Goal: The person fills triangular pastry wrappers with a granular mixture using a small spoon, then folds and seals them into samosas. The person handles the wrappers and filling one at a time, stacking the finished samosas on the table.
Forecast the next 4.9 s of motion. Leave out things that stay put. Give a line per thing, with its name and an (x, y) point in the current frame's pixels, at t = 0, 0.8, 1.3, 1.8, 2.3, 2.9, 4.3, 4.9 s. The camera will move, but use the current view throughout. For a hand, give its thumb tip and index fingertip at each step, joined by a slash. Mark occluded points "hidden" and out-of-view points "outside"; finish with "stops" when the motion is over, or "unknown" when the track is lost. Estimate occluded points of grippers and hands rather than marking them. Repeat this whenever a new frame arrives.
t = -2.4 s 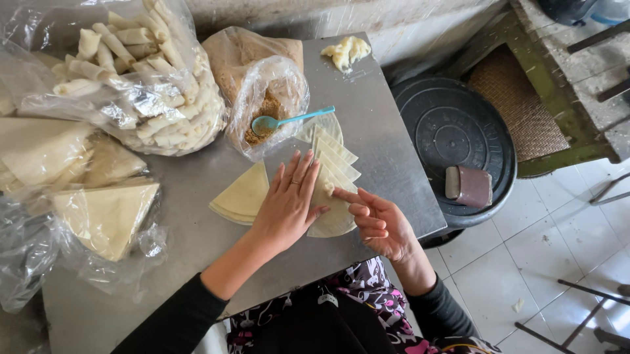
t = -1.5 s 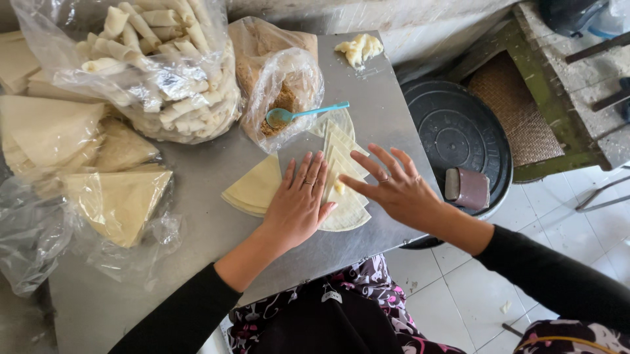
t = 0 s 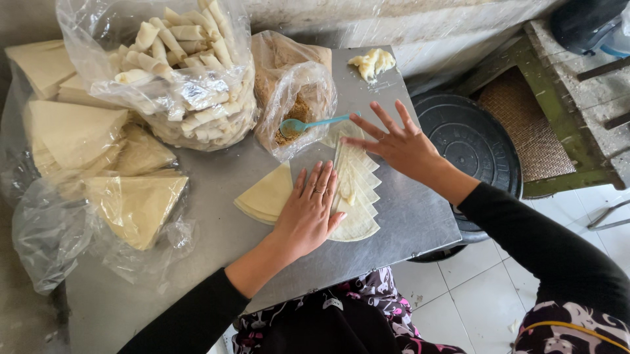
right hand: (378, 142)/(344, 139) (384, 211)/(347, 199) (402, 192)/(360, 183) (389, 154)/(358, 152) (384, 145)/(339, 156) (406, 125)/(372, 112) (417, 107)/(405, 82) (361, 183)/(357, 149)

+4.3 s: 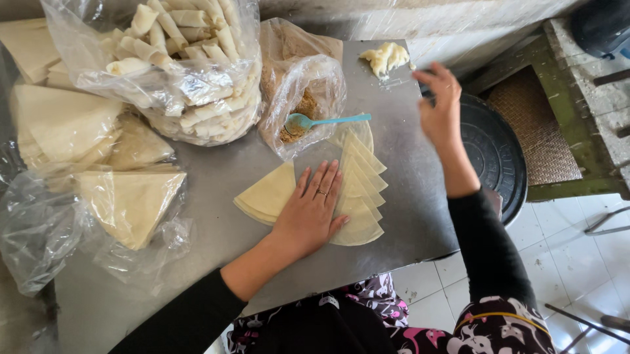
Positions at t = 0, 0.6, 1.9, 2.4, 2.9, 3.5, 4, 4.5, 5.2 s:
triangular pastry wrapper: (358, 199) (358, 199) (358, 199) (358, 199) (358, 199) (358, 199) (358, 199) (358, 199) (359, 212)
left hand: (349, 217)/(337, 172) (349, 215)/(337, 171) (348, 218)/(337, 173) (349, 216)/(339, 171) (356, 216)/(343, 178) (347, 212)/(347, 186) (348, 228)/(347, 194) (349, 225)/(344, 185) (349, 230)/(346, 185)
right hand: (425, 104)/(413, 77) (364, 183)/(361, 146) (375, 184)/(365, 157) (379, 191)/(366, 158) (392, 185)/(373, 152) (408, 240)/(363, 229) (384, 275)/(371, 241) (401, 262)/(369, 222) (406, 265)/(372, 230)

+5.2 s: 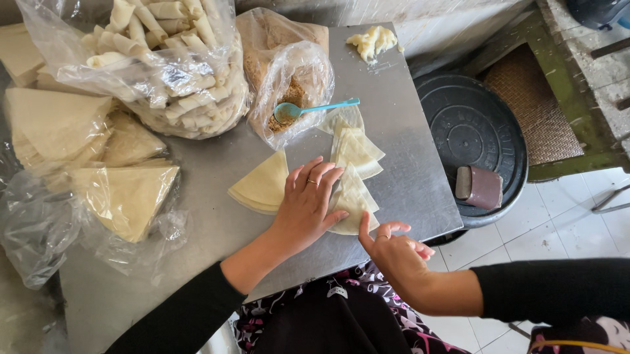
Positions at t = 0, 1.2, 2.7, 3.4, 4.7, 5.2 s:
small blue plastic spoon: (311, 109) (311, 109) (311, 109) (297, 111) (302, 106) (308, 100)
triangular pastry wrapper: (353, 194) (369, 182) (302, 176) stops
left hand: (346, 214)/(339, 169) (268, 200)/(257, 179) (279, 196)/(268, 182) (286, 175)/(275, 175) (287, 180)/(269, 166) (288, 181)/(271, 167)
right hand: (406, 246)/(370, 213) (386, 181)/(380, 172) (337, 97)/(338, 79) (319, 115)/(313, 104) (326, 111)/(319, 99) (331, 106)/(324, 95)

